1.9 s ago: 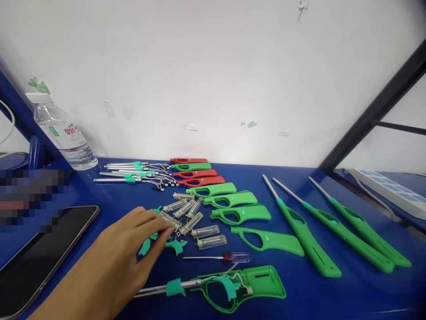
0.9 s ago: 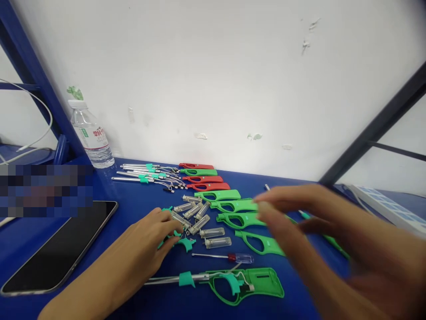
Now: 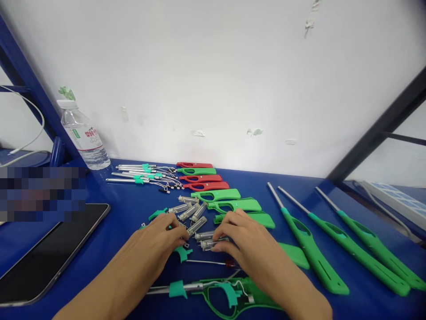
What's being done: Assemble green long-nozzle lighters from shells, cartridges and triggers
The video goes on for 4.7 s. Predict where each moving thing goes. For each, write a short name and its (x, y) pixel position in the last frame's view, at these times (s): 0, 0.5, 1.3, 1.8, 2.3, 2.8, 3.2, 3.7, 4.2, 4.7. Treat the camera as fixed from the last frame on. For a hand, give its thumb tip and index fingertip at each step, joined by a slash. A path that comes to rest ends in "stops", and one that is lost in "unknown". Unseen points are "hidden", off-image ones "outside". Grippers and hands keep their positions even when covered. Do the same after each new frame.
clear gas cartridge: (214, 244) (214, 230) (213, 232) (212, 233) (211, 227) (224, 215) (218, 215) (223, 209) (209, 225) (198, 231)
small metal valve lever: hidden hidden hidden hidden (181, 237) (180, 236) (178, 234) (182, 230) (186, 224) (185, 229)
left hand: (177, 235)/(184, 244) (178, 235)/(181, 249) (178, 237)/(180, 249) (174, 233)/(177, 246) (178, 222)/(180, 234) (186, 222)/(190, 234) (189, 227)/(194, 237) (189, 227)/(197, 236) (189, 221)/(192, 225) (191, 220)/(177, 237)
right hand: (217, 242)/(214, 248) (219, 229)/(217, 231) (217, 232)/(216, 232) (217, 233)/(215, 233) (219, 227)/(213, 231) (221, 213)/(210, 238) (213, 211)/(200, 227) (215, 208)/(209, 223) (213, 223)/(206, 223) (220, 225)/(197, 224)

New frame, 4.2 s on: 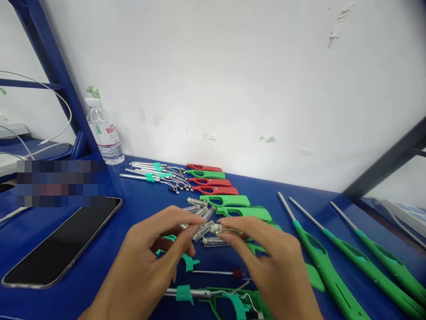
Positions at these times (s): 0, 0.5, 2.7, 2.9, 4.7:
green lighter body with metal nozzle and teal trigger: (228, 302) (228, 302) (214, 296) (214, 297) (221, 290)
clear gas cartridge: (222, 230) (210, 235) (240, 276) (238, 279) (241, 266)
small metal valve lever: (199, 227) (199, 231) (229, 283) (228, 285) (228, 266)
left hand: (203, 223)/(205, 228) (206, 224)/(190, 239) (191, 280)/(209, 289) (192, 277)/(209, 287) (212, 263)/(224, 272)
right hand: (225, 229)/(218, 228) (232, 232)/(208, 228) (242, 276)/(240, 292) (239, 274)/(231, 289) (232, 271)/(231, 279)

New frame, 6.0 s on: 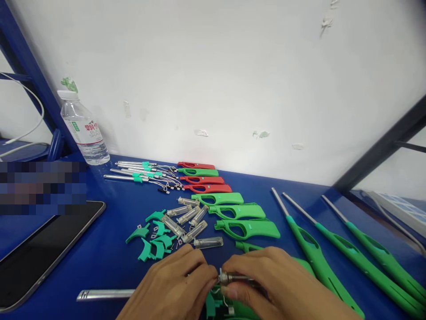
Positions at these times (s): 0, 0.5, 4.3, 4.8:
clear gas cartridge: (234, 278) (236, 280) (247, 300) (247, 300)
green lighter shell cover: (273, 255) (273, 255) (276, 260) (283, 259)
right hand: (227, 290)/(222, 295) (229, 292)/(221, 288) (276, 256)/(267, 244) (289, 269)/(293, 264)

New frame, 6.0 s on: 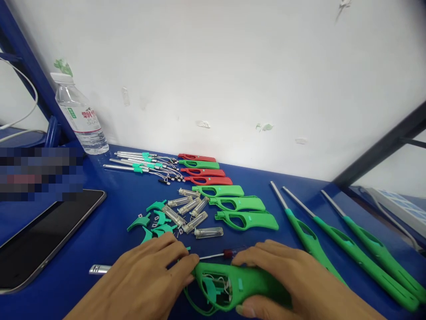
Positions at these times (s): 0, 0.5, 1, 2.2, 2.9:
green lighter shell cover: (240, 284) (226, 289) (225, 290) (224, 291) (223, 294)
left hand: (184, 259)/(197, 270) (160, 274)/(182, 284) (157, 276)/(177, 290) (164, 289)/(176, 290) (159, 284)/(182, 275)
right hand: (242, 309)/(230, 272) (230, 315)/(222, 283) (230, 317)/(224, 288) (232, 315)/(225, 310) (237, 318)/(225, 286)

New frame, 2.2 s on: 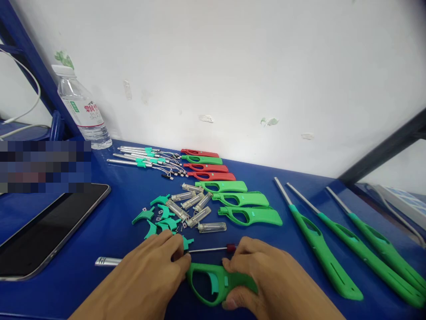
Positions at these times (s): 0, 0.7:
left hand: (168, 280)/(180, 281) (163, 275)/(186, 267)
right hand: (235, 306)/(228, 301) (240, 309)/(228, 278)

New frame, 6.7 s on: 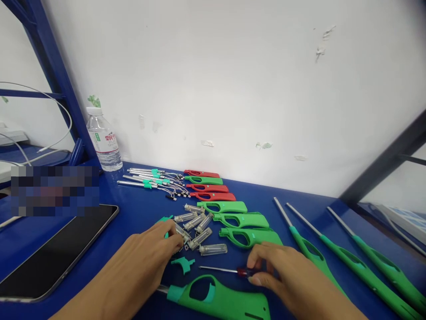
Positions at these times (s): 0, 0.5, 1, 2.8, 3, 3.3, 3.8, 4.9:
green lighter body with metal nozzle and teal trigger: (208, 295) (208, 295) (208, 295) (208, 295) (208, 295) (208, 295) (208, 295) (218, 302)
green lighter shell cover: (225, 300) (225, 300) (225, 300) (225, 300) (225, 300) (225, 300) (225, 300) (245, 310)
screwdriver with red and clear handle: (240, 272) (240, 272) (248, 258) hidden (268, 241) (270, 240) (272, 239) (333, 282)
tiny screw: hidden hidden hidden (202, 244) (202, 243) (203, 242) (206, 244) (268, 302)
left hand: (160, 249)/(175, 256) (161, 249)/(177, 257) (185, 239)/(187, 253) (206, 231)/(199, 244) (206, 234)/(200, 242) (207, 237)/(202, 245) (211, 239)/(205, 247) (261, 299)/(276, 274)
right hand: (257, 278)/(247, 273) (258, 277)/(249, 275) (259, 265)/(248, 253) unknown

